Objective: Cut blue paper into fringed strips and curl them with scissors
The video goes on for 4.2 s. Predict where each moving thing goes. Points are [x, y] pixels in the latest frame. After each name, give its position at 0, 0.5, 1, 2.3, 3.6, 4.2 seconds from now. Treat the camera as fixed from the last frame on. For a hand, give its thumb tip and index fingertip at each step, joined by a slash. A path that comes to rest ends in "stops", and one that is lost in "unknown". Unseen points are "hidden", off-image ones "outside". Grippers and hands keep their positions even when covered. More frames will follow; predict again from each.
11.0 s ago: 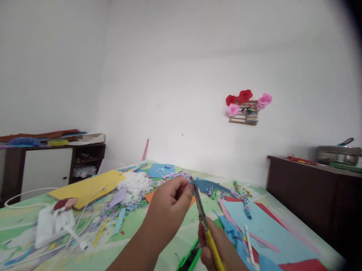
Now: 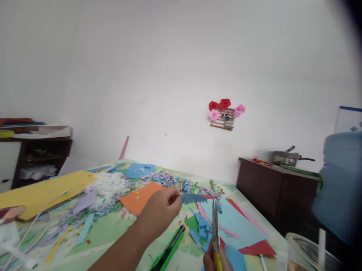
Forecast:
scissors with yellow and red handles: hidden [229, 241] [226, 241] [228, 240] [260, 241] [244, 241]
fringed blue paper strip: [192, 198] [202, 240] [201, 243] [203, 233] [230, 237] [208, 233]
left hand: [179, 197]/[179, 205] [201, 234]/[200, 232] [207, 245]/[207, 248] [201, 225]/[199, 231] [231, 238]/[226, 237] [206, 214]/[205, 208]

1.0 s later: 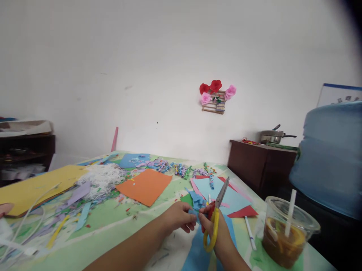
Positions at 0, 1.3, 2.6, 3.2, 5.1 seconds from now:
scissors with yellow and red handles: [215, 211] [218, 210] [244, 206] [231, 209] [226, 209]
fringed blue paper strip: [193, 215] [195, 207] [218, 206] [200, 206] hidden
left hand: [199, 216]/[199, 219] [193, 201]/[191, 205] [219, 207]/[215, 207] [199, 191]/[198, 187] unknown
right hand: [202, 206]/[201, 206] [201, 208]/[203, 206] [222, 199]/[226, 203] [218, 204]/[215, 206] [217, 199]/[212, 198]

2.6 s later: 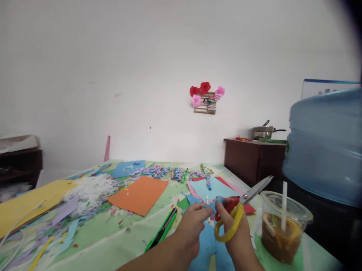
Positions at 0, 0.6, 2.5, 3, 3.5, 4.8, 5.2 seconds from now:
scissors with yellow and red handles: [238, 205] [228, 209] [222, 211] [225, 209] [218, 213] [193, 230] [193, 232]
fringed blue paper strip: [212, 209] [196, 211] hidden hidden hidden hidden hidden
wide blue paper strip: [204, 248] [204, 248] [204, 248] [204, 267] [196, 209] [172, 232] [175, 235]
left hand: [213, 209]/[210, 210] [194, 195]/[193, 190] unknown
right hand: [216, 201]/[221, 204] [214, 205]/[212, 209] [213, 201]/[207, 200] [214, 202]/[210, 201] [209, 205]/[207, 209] [181, 230]/[183, 215] unknown

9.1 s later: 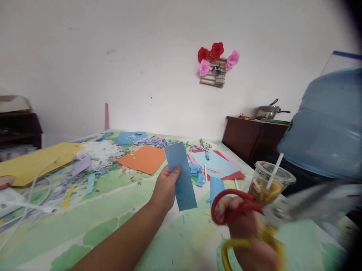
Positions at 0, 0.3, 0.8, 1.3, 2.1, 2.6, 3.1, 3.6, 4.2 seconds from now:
scissors with yellow and red handles: [269, 222] [201, 199] [198, 202] [199, 200] [199, 198] [203, 201] [208, 204] [213, 204] [214, 204]
wide blue paper strip: [181, 176] [177, 173] [178, 174] [178, 174] [183, 172] [190, 178] [196, 184] [201, 186] [201, 192]
left hand: [181, 165]/[181, 165] [177, 163]/[177, 161] [175, 165]/[176, 163] [178, 164]/[178, 163] [184, 169]/[185, 170] [193, 175]/[193, 179] [199, 181]/[198, 188] [204, 185]/[203, 191] [205, 191]/[204, 196]
right hand: [214, 207]/[213, 199] [195, 206]/[197, 196] [192, 211]/[193, 199] [192, 208]/[195, 205] [192, 207]/[193, 200] [192, 207]/[194, 204] [196, 210]/[193, 199] [204, 217]/[196, 204] [201, 220]/[200, 205]

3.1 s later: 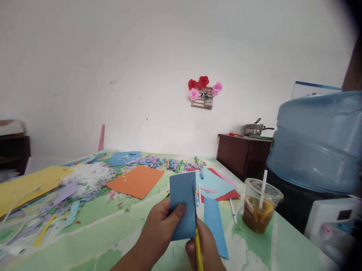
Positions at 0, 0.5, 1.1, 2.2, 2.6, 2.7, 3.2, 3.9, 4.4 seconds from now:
scissors with yellow and red handles: [197, 228] [201, 228] [202, 228] [197, 220] [197, 222] [197, 221] [200, 215] [193, 199] [189, 202]
wide blue paper strip: [183, 205] [188, 208] [189, 214] [183, 210] [181, 222] [180, 222] [174, 221] [168, 220] [164, 213]
left hand: [186, 202]/[186, 210] [191, 207]/[191, 214] [192, 213]/[193, 219] [190, 206]/[192, 210] [190, 205]/[188, 209] [190, 205]/[188, 209] [183, 198]/[181, 201] [171, 198]/[177, 196] [173, 196]/[173, 191]
right hand: [184, 237]/[182, 224] [191, 243]/[185, 229] [187, 247]/[189, 230] [183, 236]/[189, 230] [193, 239]/[189, 231] [193, 238]/[190, 232] [191, 212]/[185, 221] [186, 187]/[179, 198] [189, 192]/[176, 207]

